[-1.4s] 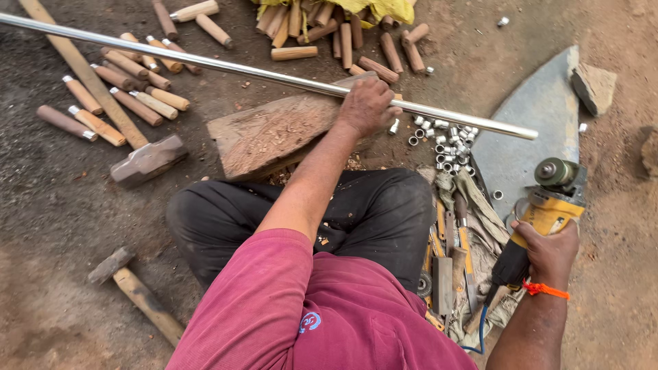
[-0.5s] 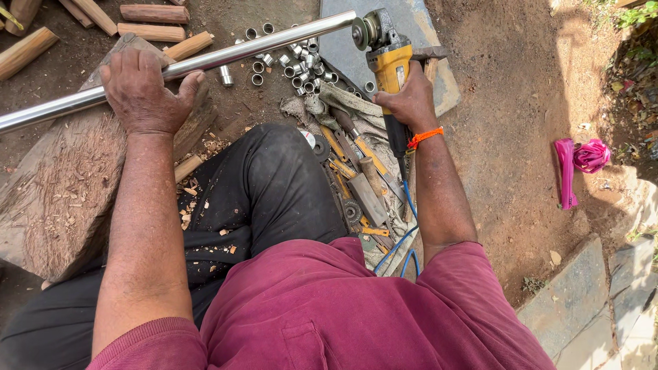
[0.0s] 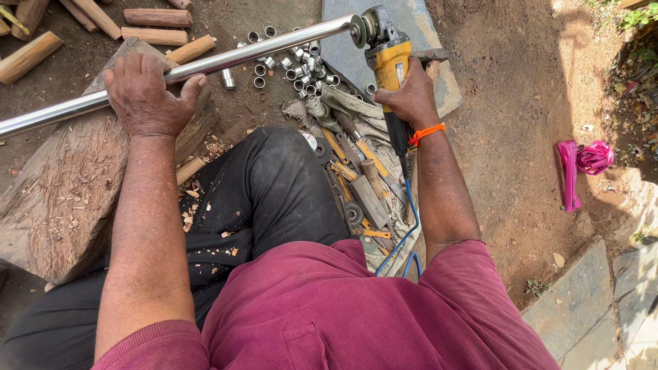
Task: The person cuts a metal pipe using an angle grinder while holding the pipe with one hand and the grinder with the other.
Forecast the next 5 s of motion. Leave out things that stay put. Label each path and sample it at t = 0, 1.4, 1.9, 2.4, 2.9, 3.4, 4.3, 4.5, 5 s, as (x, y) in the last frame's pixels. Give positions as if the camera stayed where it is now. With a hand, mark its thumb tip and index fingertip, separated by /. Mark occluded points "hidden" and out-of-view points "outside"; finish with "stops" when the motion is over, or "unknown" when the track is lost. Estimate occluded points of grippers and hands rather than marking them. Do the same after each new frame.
yellow and black angle grinder: (390, 76) (400, 66) (390, 68) (386, 62) (387, 59) (389, 61) (385, 53) stops
left hand: (195, 86)/(164, 77) (190, 80)/(153, 76) (215, 73)/(188, 63) (216, 71)/(192, 61) (219, 69)/(195, 61) (221, 66)/(195, 59) (220, 61)/(192, 60) stops
right hand: (376, 95)/(399, 68) (383, 87)/(408, 60) (376, 90)/(396, 62) (372, 87)/(394, 60) (372, 85)/(395, 57) (372, 85)/(393, 57) stops

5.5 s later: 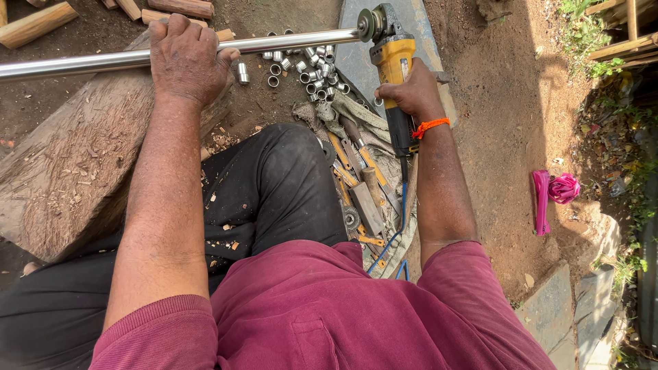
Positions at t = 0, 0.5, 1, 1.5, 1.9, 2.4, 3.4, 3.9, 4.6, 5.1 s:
left hand: (231, 51)/(203, 50) (233, 46)/(210, 47) (237, 36)/(215, 42) (238, 40)/(218, 42) (236, 39)/(215, 44) (238, 39)/(216, 43) (243, 61)/(224, 42) (239, 63)/(225, 47) stops

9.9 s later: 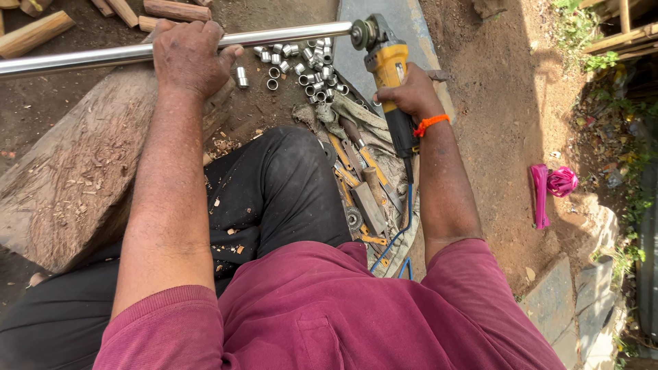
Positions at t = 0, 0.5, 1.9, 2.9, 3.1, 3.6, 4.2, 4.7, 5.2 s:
long shiny metal pipe: (144, 52) (19, 46) outside (134, 57) (148, 62) (145, 68) (64, 61) (88, 62) (94, 60)
yellow and black angle grinder: (390, 76) (339, 135) (312, 116) (294, 130) (303, 140) (309, 140) (332, 126) (374, 89) (376, 78)
left hand: (241, 48)/(215, 41) (211, 38)/(204, 14) (129, 50)/(88, 23) (74, 96)/(55, 78) (91, 92)/(72, 75) (92, 99)/(68, 83) (170, 62)/(149, 44) (182, 61)/(156, 50) (180, 67)/(156, 56)
right hand: (377, 95)/(394, 73) (333, 146)/(326, 124) (305, 136)/(305, 113) (288, 158)/(304, 116) (296, 169)/(310, 133) (304, 168)/(315, 129) (317, 147)/(333, 116) (360, 106)/(385, 81) (360, 99)/(384, 78)

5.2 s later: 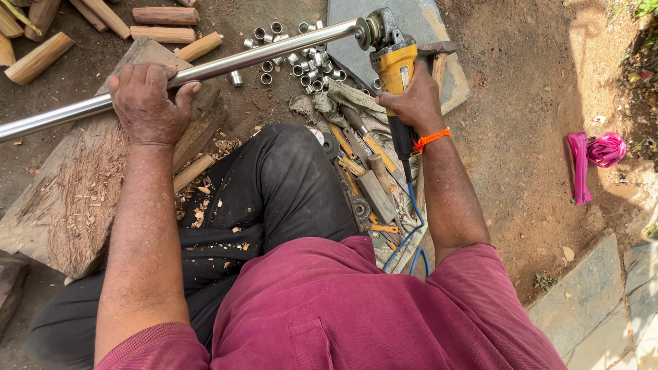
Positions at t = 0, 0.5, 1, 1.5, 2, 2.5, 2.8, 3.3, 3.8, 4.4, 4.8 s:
long shiny metal pipe: (113, 100) (112, 104) (118, 96) (116, 87) (114, 86) (116, 85) (117, 84) (117, 83) (136, 79) (144, 76) (144, 76)
yellow and black angle grinder: (396, 76) (392, 73) (398, 66) (397, 61) (394, 58) (393, 56) (394, 56) (395, 54) (397, 59) (394, 54) (395, 52)
left hand: (194, 92)/(170, 85) (197, 89)/(171, 86) (200, 82)/(179, 73) (195, 77)/(179, 68) (198, 76)/(180, 64) (201, 71)/(180, 62) (201, 71)/(180, 61) (200, 73)/(181, 61) (228, 64)/(207, 42) (235, 59)/(207, 58) (234, 57)/(206, 58)
right hand: (380, 100)/(405, 74) (379, 97)/(402, 72) (383, 92)/(403, 66) (382, 87)/(402, 61) (380, 85)/(398, 58) (380, 83)/(397, 55) stops

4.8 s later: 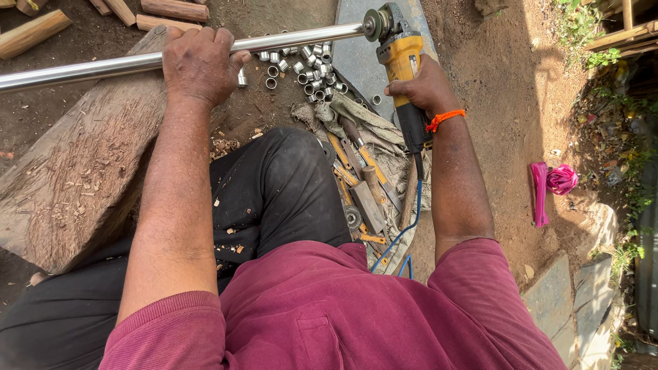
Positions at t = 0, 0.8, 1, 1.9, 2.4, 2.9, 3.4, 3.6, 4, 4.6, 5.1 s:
long shiny metal pipe: (152, 62) (37, 48) (17, 46) outside outside outside outside (50, 67) (49, 56) outside outside
yellow and black angle grinder: (402, 69) (401, 71) (402, 66) (399, 117) (410, 116) (391, 122) (393, 121) (401, 124) (394, 114) (391, 112) (406, 103)
left hand: (247, 55)/(219, 52) (247, 38)/(225, 29) (245, 33)/(223, 27) (249, 33)/(234, 21) (251, 52)/(228, 25) (247, 47)/(225, 23) (244, 29)/(232, 18) (248, 53)/(236, 36) (257, 49)/(234, 37) (245, 47)/(224, 15) (320, 119)/(319, 69)
right hand: (388, 93)/(405, 69) (385, 85)/(402, 67) (384, 81)/(401, 67) (388, 119)/(387, 109) (404, 120)/(396, 100) (381, 130)/(383, 112) (383, 125)/(388, 105) (386, 128)/(395, 108) (381, 117)/(391, 101) (379, 115)/(386, 103) (397, 106)/(396, 94)

